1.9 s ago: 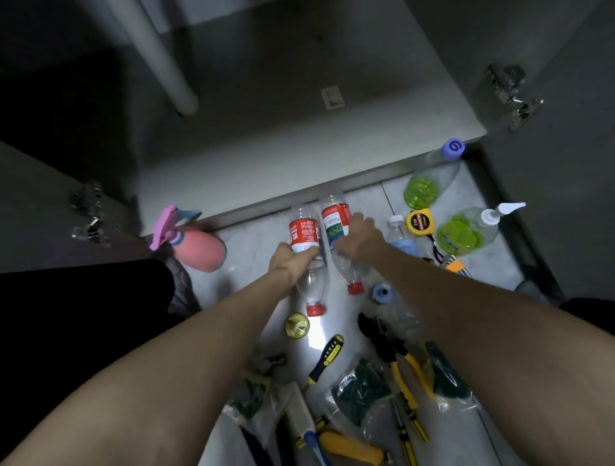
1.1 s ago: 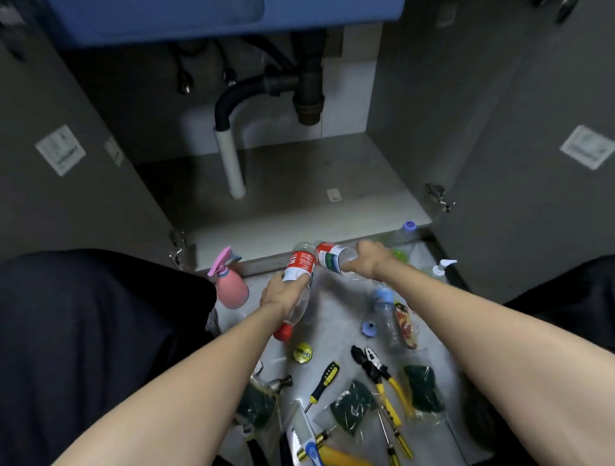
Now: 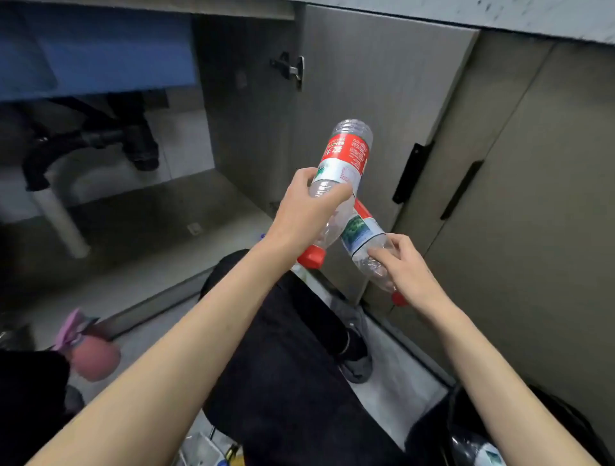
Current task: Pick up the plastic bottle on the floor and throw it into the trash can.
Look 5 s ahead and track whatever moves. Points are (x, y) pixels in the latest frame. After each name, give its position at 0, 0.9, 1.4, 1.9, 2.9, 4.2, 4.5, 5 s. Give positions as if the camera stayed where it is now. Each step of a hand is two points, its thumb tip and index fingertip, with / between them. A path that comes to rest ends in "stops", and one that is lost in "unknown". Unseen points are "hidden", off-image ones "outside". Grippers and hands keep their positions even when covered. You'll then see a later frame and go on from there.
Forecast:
clear bottle with red label: (336, 187) (553, 377) (484, 404) stops
clear bottle with red label: (368, 245) outside (519, 403) hidden hidden hidden hidden hidden
clear bottle with blue label: hidden hidden hidden hidden (268, 324) (191, 299) (178, 265) (202, 207)
red and white card package: hidden hidden hidden hidden hidden (247, 278) (215, 230) (312, 183)
left hand: (350, 187)/(330, 173) (559, 410)/(531, 368) (443, 309)/(433, 312) (219, 213)/(212, 216) (201, 361)/(198, 364) (206, 292)/(198, 291) (192, 252)/(175, 255) (211, 196)/(215, 206)
right hand: (370, 245)/(375, 239) (590, 432)/outside (502, 348)/(498, 339) (267, 208)/(264, 213) (260, 326)/(274, 319) (252, 287)/(254, 290) (228, 237)/(233, 235) (322, 193)/(313, 187)

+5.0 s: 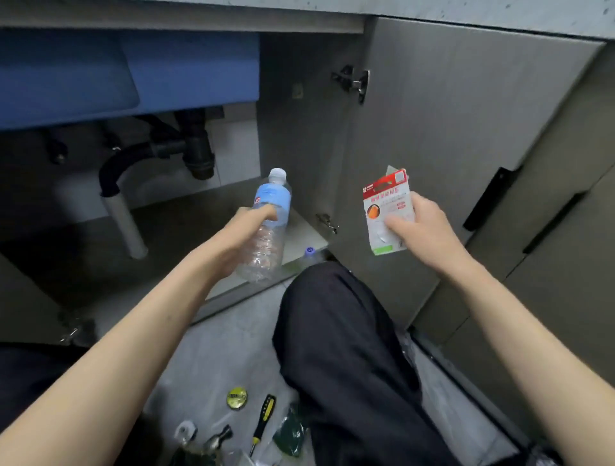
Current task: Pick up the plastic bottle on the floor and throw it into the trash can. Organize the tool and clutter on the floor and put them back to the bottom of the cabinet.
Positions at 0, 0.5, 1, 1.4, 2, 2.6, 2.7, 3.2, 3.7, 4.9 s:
clear bottle with blue label: (266, 227) (498, 362) outside outside outside hidden hidden hidden hidden hidden
red and white card package: (388, 212) (585, 431) outside outside outside hidden hidden hidden hidden hidden
pink spray bottle: (148, 350) (148, 350) (148, 350) (148, 350) (148, 350) (148, 350) (148, 350) (149, 346) (220, 315) (265, 290)
purple-capped bottle of green liquid: (309, 257) (309, 257) (309, 257) (309, 257) (309, 257) (309, 257) (309, 257) (309, 257) (305, 271) (285, 283)
left hand: (278, 218)/(279, 227) (477, 349)/(465, 340) outside outside (413, 279)/(392, 279) (174, 302)/(168, 303) (161, 313)/(158, 308) (143, 335)/(128, 339) (211, 298)/(202, 302) (271, 270)/(253, 273)
right hand: (392, 220)/(382, 213) (557, 411)/(545, 422) outside outside (439, 319)/(429, 318) (221, 252)/(229, 259) (219, 292)/(229, 296) (251, 325)/(248, 319) (305, 256)/(305, 246) (321, 259)/(322, 257)

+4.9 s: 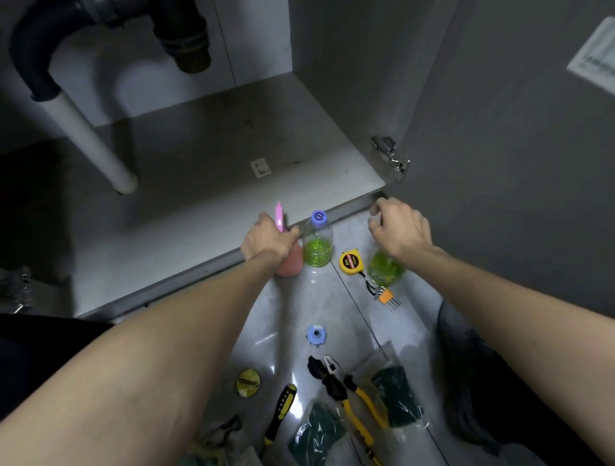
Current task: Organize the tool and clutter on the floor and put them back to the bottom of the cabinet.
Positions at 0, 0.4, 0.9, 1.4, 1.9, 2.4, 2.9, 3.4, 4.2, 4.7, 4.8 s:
pump bottle of green liquid: (386, 262) (387, 262) (344, 228) (344, 232) stops
green sponge in clear bag: outside outside outside outside outside outside outside (215, 348) (218, 291) stops
green sponge in clear bag: (316, 434) (316, 434) (316, 434) (316, 434) (316, 434) (309, 448) (310, 446) (278, 334) (273, 315) (271, 312) (263, 301)
left hand: (296, 226)/(271, 228) (291, 230)/(277, 225) (287, 230)/(281, 227) (292, 231)/(278, 227) (256, 315)/(245, 304) (208, 457)/(178, 460) (210, 454)/(183, 456) (197, 323)/(179, 328) (217, 304)/(207, 281) (216, 309)/(213, 281) (204, 311)/(203, 287)
right hand: (375, 217)/(376, 212) (401, 238)/(403, 236) (366, 212)/(357, 209) (360, 225)/(354, 203) (334, 329)/(336, 334) (317, 446)/(298, 434) (320, 454)/(294, 432) (276, 355)/(282, 323) (278, 331)/(279, 300) (283, 329)/(276, 301) (270, 317)/(265, 290)

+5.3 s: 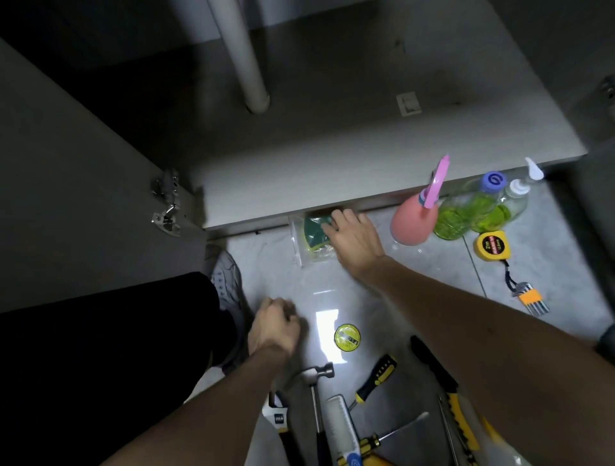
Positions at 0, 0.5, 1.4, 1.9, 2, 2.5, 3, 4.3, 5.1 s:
green sponge in clear bag: (529, 420) (529, 420) (485, 354) (385, 328) (374, 308) (314, 233) (323, 271) stops
adjustable wrench: (283, 430) (283, 430) (271, 411) (283, 409) (278, 408) (301, 402) (324, 420) (338, 427) (326, 427)
claw hammer: (317, 418) (317, 418) (317, 418) (317, 418) (317, 418) (317, 418) (317, 418) (314, 399) (303, 432)
blue and white brush: (345, 434) (345, 434) (345, 434) (345, 434) (345, 434) (345, 434) (345, 434) (397, 429) (376, 408)
yellow striped screwdriver: (379, 439) (379, 439) (379, 439) (379, 439) (379, 439) (379, 439) (379, 439) (390, 453) (406, 437)
left hand: (290, 313)/(290, 309) (378, 342)/(374, 344) (313, 457)/(291, 454) (316, 447)/(290, 447) (301, 439)/(297, 447) (308, 433)/(313, 446) (334, 450)/(332, 465) (325, 423)/(323, 423) (304, 438)/(300, 443)
right hand: (344, 246)/(328, 227) (460, 323)/(455, 314) (476, 378)/(500, 336) (386, 355)/(395, 309) (378, 334)/(386, 294) (337, 246)/(324, 232) (375, 398)/(383, 406) (384, 426)/(401, 426) (327, 442)/(340, 426)

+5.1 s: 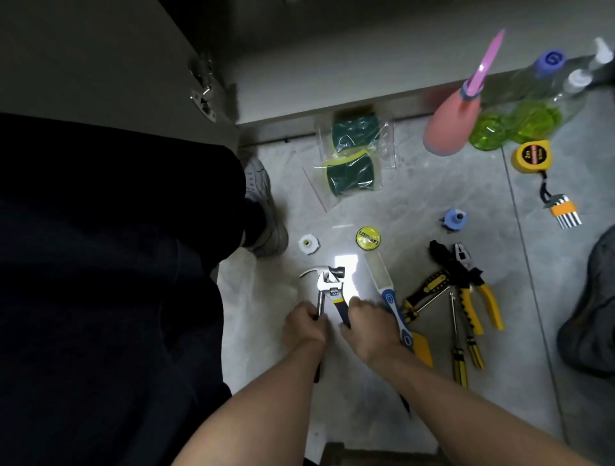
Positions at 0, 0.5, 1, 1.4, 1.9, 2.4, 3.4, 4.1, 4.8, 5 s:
adjustable wrench: (341, 307) (351, 322) (324, 319) (319, 313) (317, 294) (317, 294) (317, 314) (317, 287) (317, 296) (317, 296)
claw hammer: (320, 317) (293, 300) (295, 307) (298, 309) (300, 293) stops
blue and white brush: (388, 297) (388, 297) (388, 297) (388, 297) (391, 299) (405, 271) (440, 244) stops
yellow utility knife: (422, 350) (422, 350) (422, 350) (422, 350) (422, 350) (437, 357) (338, 310) (333, 298) stops
screwdriver with black and yellow grip: (425, 291) (425, 291) (425, 291) (425, 291) (425, 291) (425, 291) (425, 291) (425, 291) (433, 286) (449, 290)
yellow-handled pliers: (477, 281) (477, 281) (477, 281) (477, 281) (477, 281) (477, 281) (477, 281) (477, 281) (477, 277) (494, 275)
black and yellow wire stripper: (459, 278) (459, 278) (459, 278) (459, 278) (459, 278) (459, 278) (459, 278) (459, 278) (458, 274) (472, 275)
left hand: (322, 315)/(318, 319) (295, 306)/(291, 302) (296, 301)/(296, 303) (300, 303)/(297, 301) (396, 287)/(373, 286) (402, 280)/(402, 262) (324, 310)/(312, 311) (317, 294)/(313, 295) (420, 314)/(415, 288) (428, 303)/(435, 281)
right hand: (341, 318)/(353, 309) (346, 326)/(357, 333) (323, 318)/(333, 327) (318, 311)/(332, 329) (428, 323)/(439, 329) (425, 342)/(434, 327) (343, 331)/(352, 316) (345, 309)/(359, 314) (466, 311)/(493, 306) (480, 312)/(512, 306)

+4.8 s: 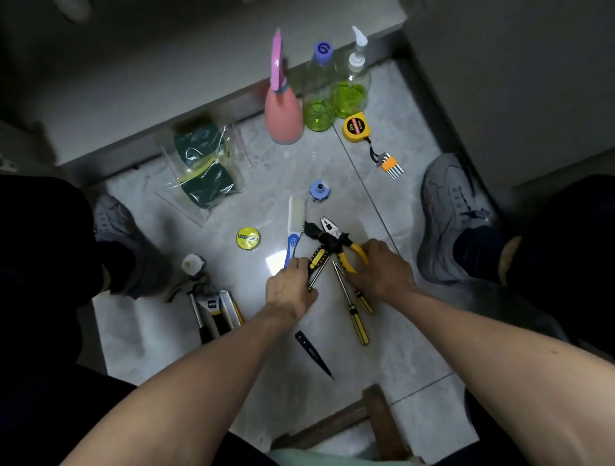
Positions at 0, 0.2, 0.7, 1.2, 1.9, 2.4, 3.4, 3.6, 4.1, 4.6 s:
screwdriver with black and yellow grip: (317, 260) (330, 258) (324, 280) (347, 266) (284, 308) (289, 304) (279, 307) (276, 310) (275, 316) (276, 318)
yellow striped screwdriver: (315, 277) (312, 276) (304, 273) (306, 276) (268, 314) (269, 316) (268, 309) (259, 312) (261, 315) (259, 319)
black tester pen: (313, 354) (313, 354) (313, 354) (313, 354) (313, 354) (307, 353) (257, 218) stops
yellow-handled pliers: (345, 240) (358, 234) (366, 228) stops
black and yellow wire stripper: (332, 243) (344, 239) (350, 233) stops
small yellow striped screwdriver: (362, 300) (362, 300) (359, 316) (358, 320) (358, 320) (358, 320) (358, 320) (358, 320) (358, 320) (352, 321)
left hand: (314, 288)/(304, 268) (316, 277)/(317, 255) (297, 283)/(315, 262) (285, 269)/(294, 261) (266, 318)/(266, 320) (274, 301)/(269, 303) (267, 297)/(263, 298) (258, 303)/(255, 303) (260, 304)/(257, 306) (258, 296)/(257, 300)
right hand: (344, 272)/(364, 258) (355, 268)/(378, 253) (327, 290)/(340, 277) (351, 287)/(361, 284) (282, 330)/(301, 327) (304, 357)/(315, 351) (282, 302)/(294, 303) (274, 312)/(284, 314) (273, 314)/(285, 317) (351, 345)/(357, 312)

